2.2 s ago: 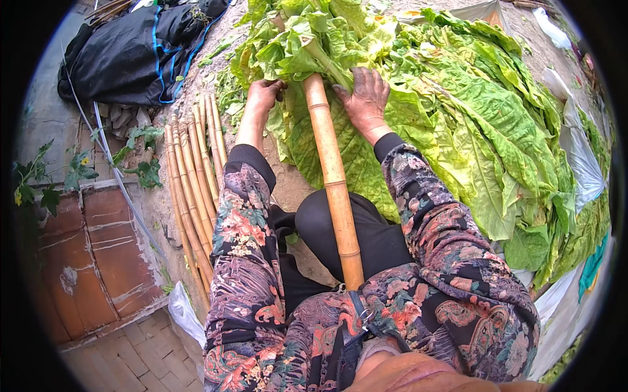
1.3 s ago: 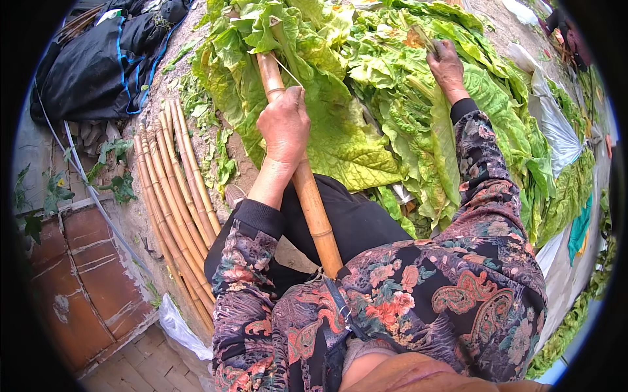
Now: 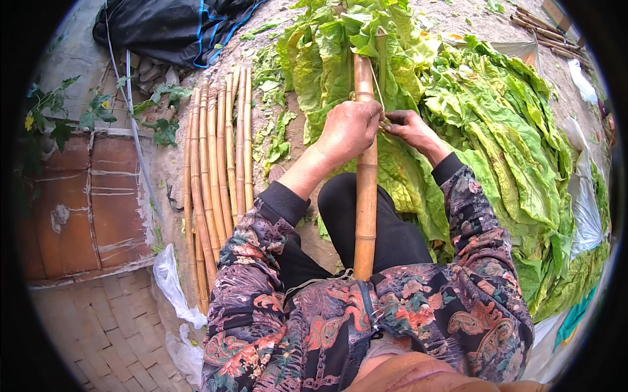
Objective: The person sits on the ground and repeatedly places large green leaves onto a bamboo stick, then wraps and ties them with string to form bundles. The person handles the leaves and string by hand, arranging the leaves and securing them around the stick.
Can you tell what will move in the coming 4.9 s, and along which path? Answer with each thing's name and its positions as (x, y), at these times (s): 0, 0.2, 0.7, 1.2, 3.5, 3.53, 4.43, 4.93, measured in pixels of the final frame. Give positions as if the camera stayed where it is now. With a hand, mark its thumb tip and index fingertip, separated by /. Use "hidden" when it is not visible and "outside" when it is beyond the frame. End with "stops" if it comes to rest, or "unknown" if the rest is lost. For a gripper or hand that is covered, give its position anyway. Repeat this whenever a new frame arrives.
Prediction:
bamboo stick with tied leaves: (366, 157) (364, 144) (362, 141) (363, 165) (364, 173) (363, 172) (372, 151) (372, 151)
thin white string: (378, 90) (337, 95) (354, 89) (374, 84) (371, 85) (370, 82) (389, 55) (330, 85)
broad green leaves with brown stems: (402, 167) (382, 142) (398, 134) (414, 157) stops
crinkled yellow-green leaf bunch: hidden hidden (492, 162) (503, 168) (496, 160) (496, 157) (457, 77) (428, 89)
left hand: (375, 117)/(374, 114) (325, 117)/(327, 117) (373, 72)/(370, 71) (378, 99)/(376, 97) (377, 97)/(374, 95) (378, 97)/(373, 93) (389, 25)/(386, 24) (325, 100)/(329, 105)
right hand: (386, 124)/(380, 115) (363, 93)/(358, 89) (356, 74)/(355, 68) (495, 149)/(498, 141) (492, 163)/(500, 150) (494, 161)/(503, 149) (386, 71)/(377, 63) (364, 109)/(385, 89)

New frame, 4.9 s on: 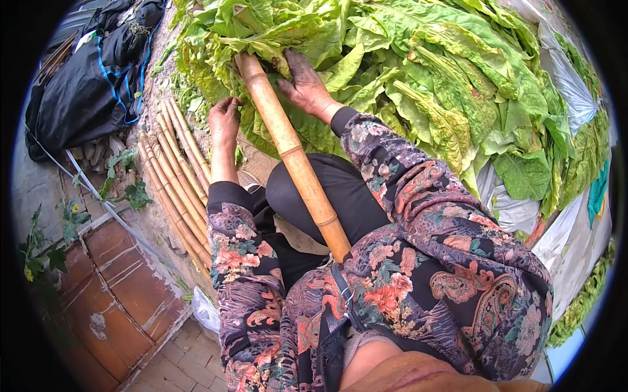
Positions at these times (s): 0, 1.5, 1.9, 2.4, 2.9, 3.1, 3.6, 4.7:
bamboo stick with tied leaves: (287, 145) (302, 172) (302, 173) (305, 166) (316, 158) (310, 155) (316, 134) (303, 169)
thin white string: (233, 80) (265, 73) (265, 77) (264, 72) (261, 75) (260, 76) (260, 101) (269, 84)
crinkled yellow-green leaf bunch: (299, 39) (280, 61) stops
long yellow-green leaf bunch: (365, 93) (383, 125) (382, 118) (425, 95) (346, 156) (344, 162) (333, 121) (329, 112)
left hand: (236, 98)/(243, 100) (282, 87)/(279, 88) (281, 90)/(279, 88) (280, 85)/(279, 89) (319, 90)/(290, 77) (297, 100)/(292, 92) (255, 122)/(256, 120) (285, 98)/(285, 102)
right hand: (276, 84)/(287, 52) (368, 68)/(380, 69) (377, 77)/(388, 73) (442, 62)/(440, 57) (316, 102)/(312, 86) (328, 123)/(312, 101) (281, 91)/(280, 88) (437, 45)/(440, 30)

